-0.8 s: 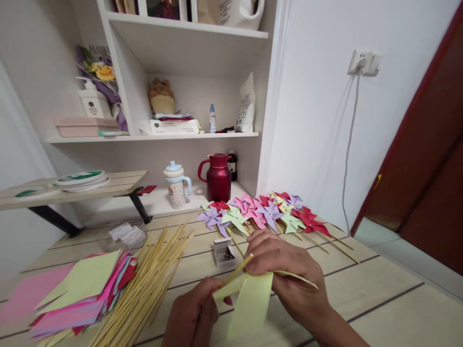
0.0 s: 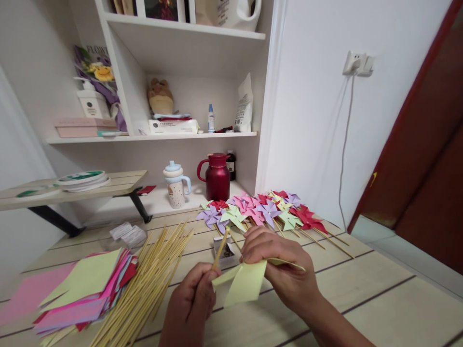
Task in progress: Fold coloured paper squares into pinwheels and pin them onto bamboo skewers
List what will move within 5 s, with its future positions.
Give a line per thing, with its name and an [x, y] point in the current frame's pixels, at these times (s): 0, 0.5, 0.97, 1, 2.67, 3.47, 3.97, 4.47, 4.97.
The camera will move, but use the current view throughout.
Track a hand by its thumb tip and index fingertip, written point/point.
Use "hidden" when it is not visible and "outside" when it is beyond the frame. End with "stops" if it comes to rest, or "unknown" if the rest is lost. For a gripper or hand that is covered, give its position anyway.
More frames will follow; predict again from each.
yellow paper pinwheel: [250, 276] [250, 274] [250, 273] [250, 274] [252, 272] [249, 274] [245, 278] [242, 282] [240, 284]
bamboo skewer: [216, 260] [231, 265] [226, 262] [226, 262] [225, 264] [221, 264] [226, 265] [231, 266] [230, 266]
left hand: [218, 271]/[223, 283] [227, 280]/[234, 290] [226, 273]/[227, 298] [226, 273]/[227, 299] [226, 275]/[231, 282] [222, 271]/[225, 282] [229, 278]/[229, 289] [234, 281]/[233, 289] [232, 286]/[232, 291]

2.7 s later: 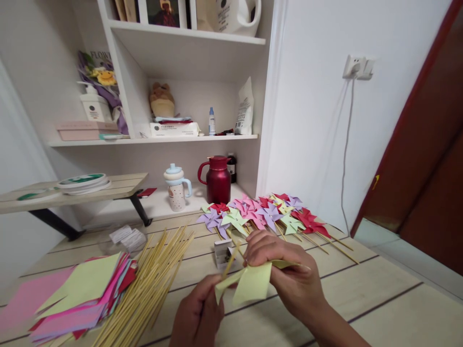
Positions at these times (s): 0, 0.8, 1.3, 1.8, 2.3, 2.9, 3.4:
yellow paper pinwheel: [254, 279] [251, 281] [247, 285] [244, 289] stops
left hand: [228, 282]/[232, 289] [224, 277]/[227, 289] [230, 284]/[231, 296] [235, 287]/[235, 296] [234, 293]/[234, 298] [233, 295]/[229, 290] [232, 285]/[229, 295]
right hand: [254, 260]/[249, 267] [252, 263]/[246, 271] [250, 266]/[245, 273] [247, 269]/[241, 275] stops

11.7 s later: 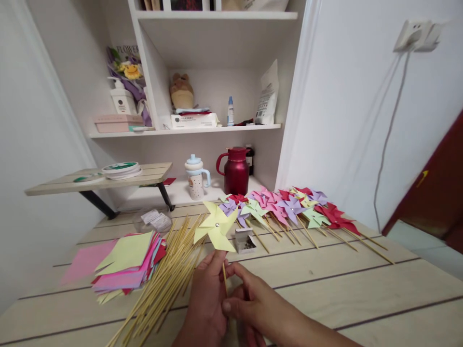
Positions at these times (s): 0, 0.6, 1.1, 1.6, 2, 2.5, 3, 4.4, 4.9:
yellow paper pinwheel: [217, 226] [227, 220] [216, 229] [216, 229] [217, 229] [217, 229] [218, 227] [249, 190] [277, 182]
bamboo skewer: [224, 273] [235, 270] [228, 279] [225, 277] [225, 278] [225, 278] [227, 275] [267, 231] [293, 220]
left hand: [227, 245]/[225, 253] [238, 253]/[229, 249] [235, 250]/[233, 262] [227, 245]/[232, 266] [221, 243]/[230, 264] [222, 243]/[227, 265] [229, 244]/[234, 249] [208, 241]/[215, 247] [214, 238]/[219, 247]
right hand: [222, 307]/[220, 287] [226, 282]/[232, 288] [222, 299]/[230, 302] [222, 302]/[230, 305] [221, 300]/[229, 304] [222, 300]/[228, 305] [222, 294]/[227, 300] [254, 245]/[258, 235] [285, 228]/[295, 230]

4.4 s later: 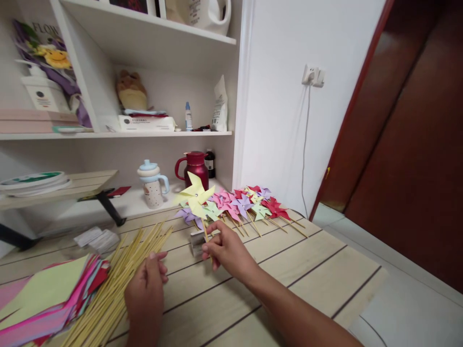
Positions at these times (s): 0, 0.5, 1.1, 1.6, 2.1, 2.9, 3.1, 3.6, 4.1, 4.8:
yellow paper pinwheel: [197, 197] [222, 186] [226, 200] [224, 208] [221, 212] stops
bamboo skewer: [205, 233] [231, 219] [239, 223] [238, 231] [239, 235] stops
yellow paper square with purple sheet: [47, 288] [47, 288] [47, 288] [47, 288] [47, 288] [47, 288] [47, 288] [47, 288] [56, 289] [61, 291]
left hand: [157, 254]/[167, 258] [165, 250]/[173, 258] [170, 252]/[177, 261] [172, 254]/[179, 262] [172, 253]/[179, 262] [177, 261]/[184, 271] [174, 261]/[183, 263] [20, 277]/[32, 263] [56, 315]/[70, 281] [52, 306]/[70, 278]
right hand: [203, 248]/[207, 237] [232, 226]/[239, 227] [240, 229]/[242, 227] [240, 233]/[245, 237] [241, 230]/[245, 231] [206, 293]/[206, 303] [206, 295]/[205, 304] [210, 296]/[208, 304] stops

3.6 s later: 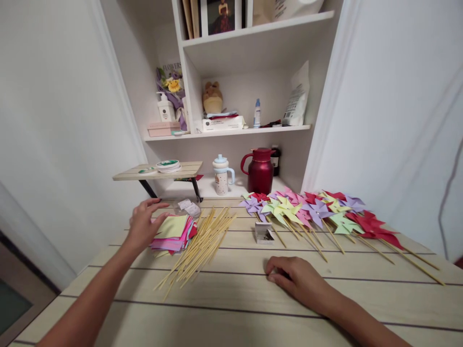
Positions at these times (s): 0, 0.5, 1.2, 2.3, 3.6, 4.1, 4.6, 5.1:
yellow paper square with purple sheet: [172, 227] [176, 225] [177, 228] [174, 224] [265, 298] [265, 301] [268, 303] [269, 307]
left hand: [167, 212]/[169, 207] [177, 239]/[180, 224] [175, 234]/[179, 222] [168, 220]/[169, 222] [233, 273]/[244, 271] [252, 277]/[255, 266] [253, 280]/[256, 275] [253, 276]/[253, 260]
right hand: [274, 276]/[272, 281] [275, 274]/[272, 279] [275, 274]/[272, 280] [274, 275]/[272, 279] [277, 269]/[273, 269] [278, 293]/[270, 267] [277, 295]/[268, 273] [273, 297]/[263, 270]

